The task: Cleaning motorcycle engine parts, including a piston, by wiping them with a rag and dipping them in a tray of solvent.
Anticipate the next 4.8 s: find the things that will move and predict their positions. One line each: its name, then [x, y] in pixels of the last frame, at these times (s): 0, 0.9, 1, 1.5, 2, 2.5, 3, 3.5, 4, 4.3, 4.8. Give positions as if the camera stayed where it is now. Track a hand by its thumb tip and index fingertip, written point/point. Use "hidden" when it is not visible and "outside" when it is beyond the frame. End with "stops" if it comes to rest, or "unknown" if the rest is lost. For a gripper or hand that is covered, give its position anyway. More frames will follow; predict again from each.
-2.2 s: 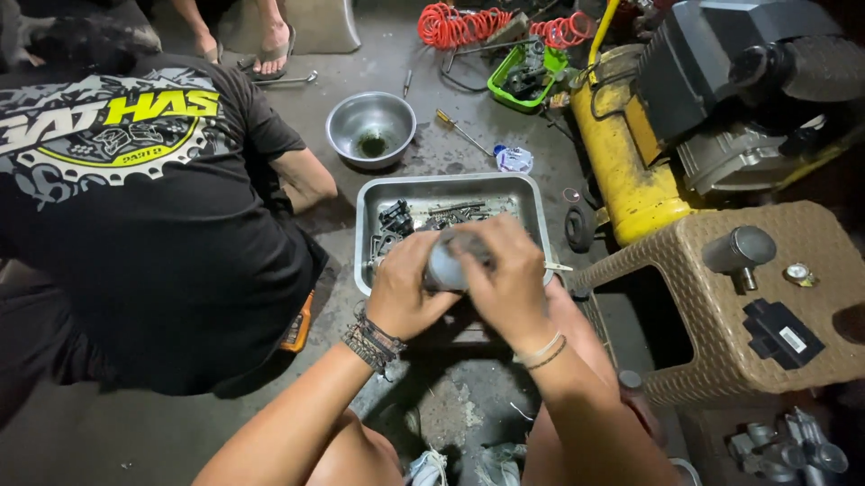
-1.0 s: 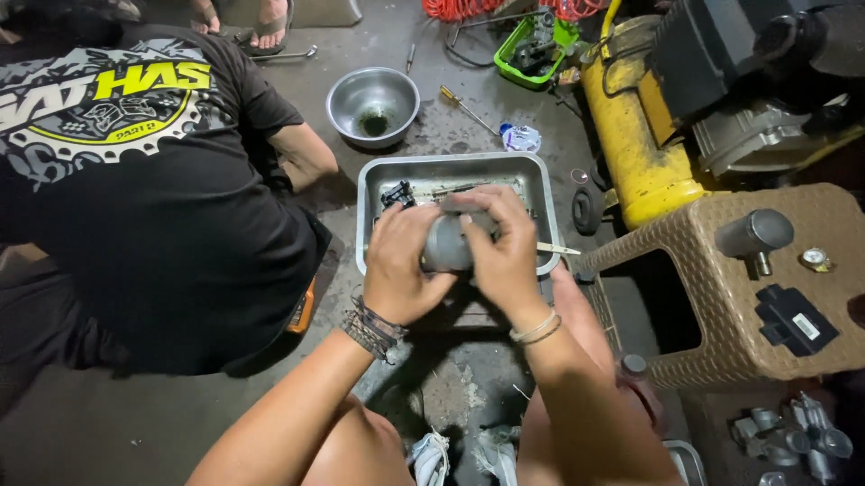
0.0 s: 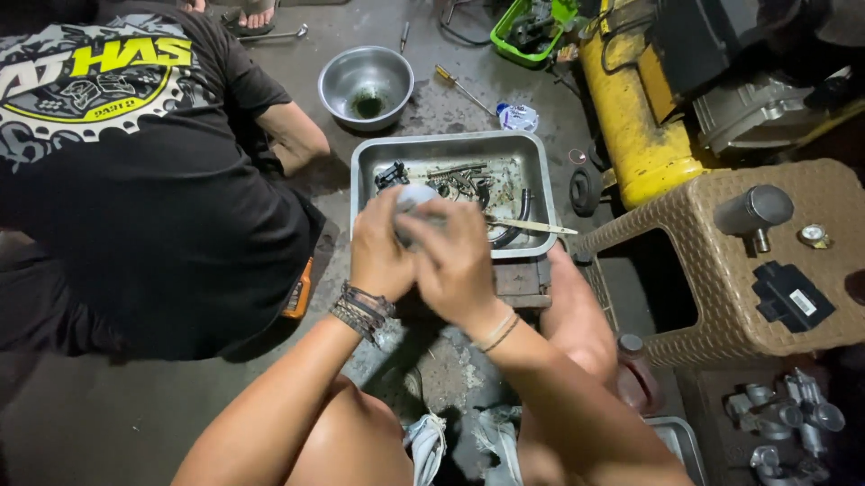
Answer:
grey metal piston: [415, 209] [426, 207] [420, 213] [432, 225] [425, 218] [408, 205] [419, 218] [396, 200] [379, 190] [384, 192] [380, 207]
small dark grey scouring rag: [418, 224] [428, 215] [427, 215] [449, 199] [443, 204] [433, 202] [437, 197] [417, 222] [397, 217] [398, 218] [395, 225]
left hand: [426, 236]/[411, 191] [436, 238]/[423, 198] [436, 236]/[426, 204] [437, 248]/[430, 196] [431, 244]/[420, 191] [435, 226]/[416, 192] [421, 210]/[428, 209] [386, 192]/[410, 199] [360, 195]/[392, 191] [366, 192]/[388, 184] [342, 197]/[388, 192]
right hand: [424, 231]/[398, 213] [434, 227]/[409, 213] [435, 222]/[408, 209] [457, 204]/[431, 189] [452, 218]/[430, 192] [447, 209]/[425, 188] [450, 210]/[436, 176] [426, 229]/[407, 200] [420, 238]/[391, 208] [417, 236]/[387, 207] [416, 243]/[385, 213]

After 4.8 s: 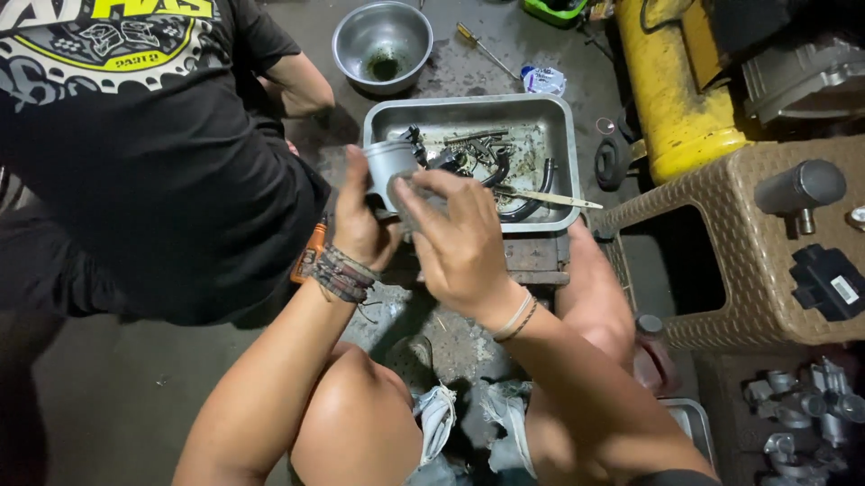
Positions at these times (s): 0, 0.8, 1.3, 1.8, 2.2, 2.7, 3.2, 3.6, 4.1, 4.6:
grey metal piston: [389, 173] [398, 172] [419, 180] [447, 182] [445, 169] [406, 176] [405, 180] [405, 185] [390, 172] [409, 189]
small dark grey scouring rag: [404, 193] [425, 184] [443, 186] [454, 166] [456, 168] [413, 188] [420, 172] [409, 176] [454, 163] [432, 182]
left hand: [349, 161]/[398, 157] [357, 160]/[394, 152] [385, 163]/[407, 154] [396, 155]/[426, 152] [405, 143]/[439, 132] [366, 140]/[411, 141] [373, 147]/[411, 146] [373, 149]/[416, 151] [341, 133]/[384, 136] [369, 139]/[414, 135]
right hand: [426, 213]/[394, 179] [435, 210]/[421, 167] [444, 203]/[435, 163] [452, 197]/[449, 142] [440, 203]/[453, 151] [418, 218]/[409, 174] [413, 208]/[410, 157] [398, 242]/[399, 169] [469, 190]/[448, 160] [443, 197]/[426, 173]

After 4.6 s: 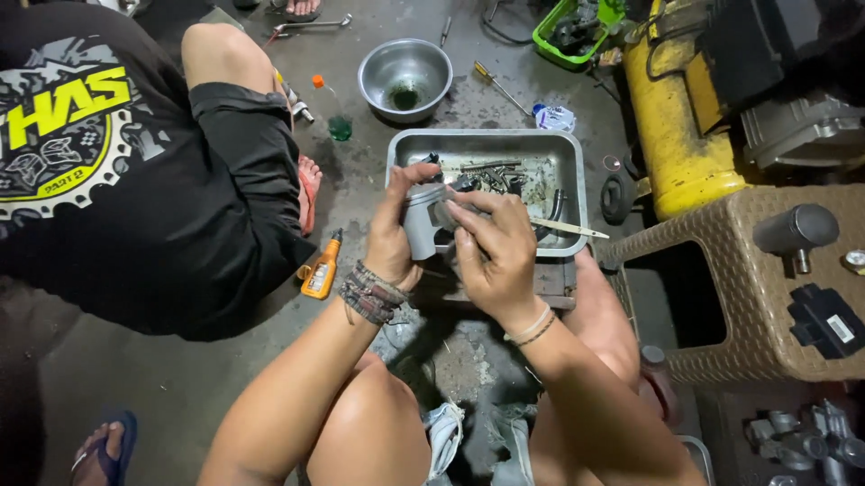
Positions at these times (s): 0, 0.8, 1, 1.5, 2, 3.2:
small dark grey scouring rag: [447, 213] [450, 219] [443, 229] [432, 248] [465, 231] [454, 244]
left hand: [389, 170]/[430, 168] [397, 173]/[437, 184] [398, 175]/[439, 185] [396, 177]/[442, 189] [387, 175]/[440, 184] [406, 176]/[448, 192]
right hand: [458, 228]/[442, 205] [456, 230]/[438, 219] [450, 235]/[436, 228] [441, 248]/[426, 246] [470, 229]/[457, 229] [446, 233]/[440, 233]

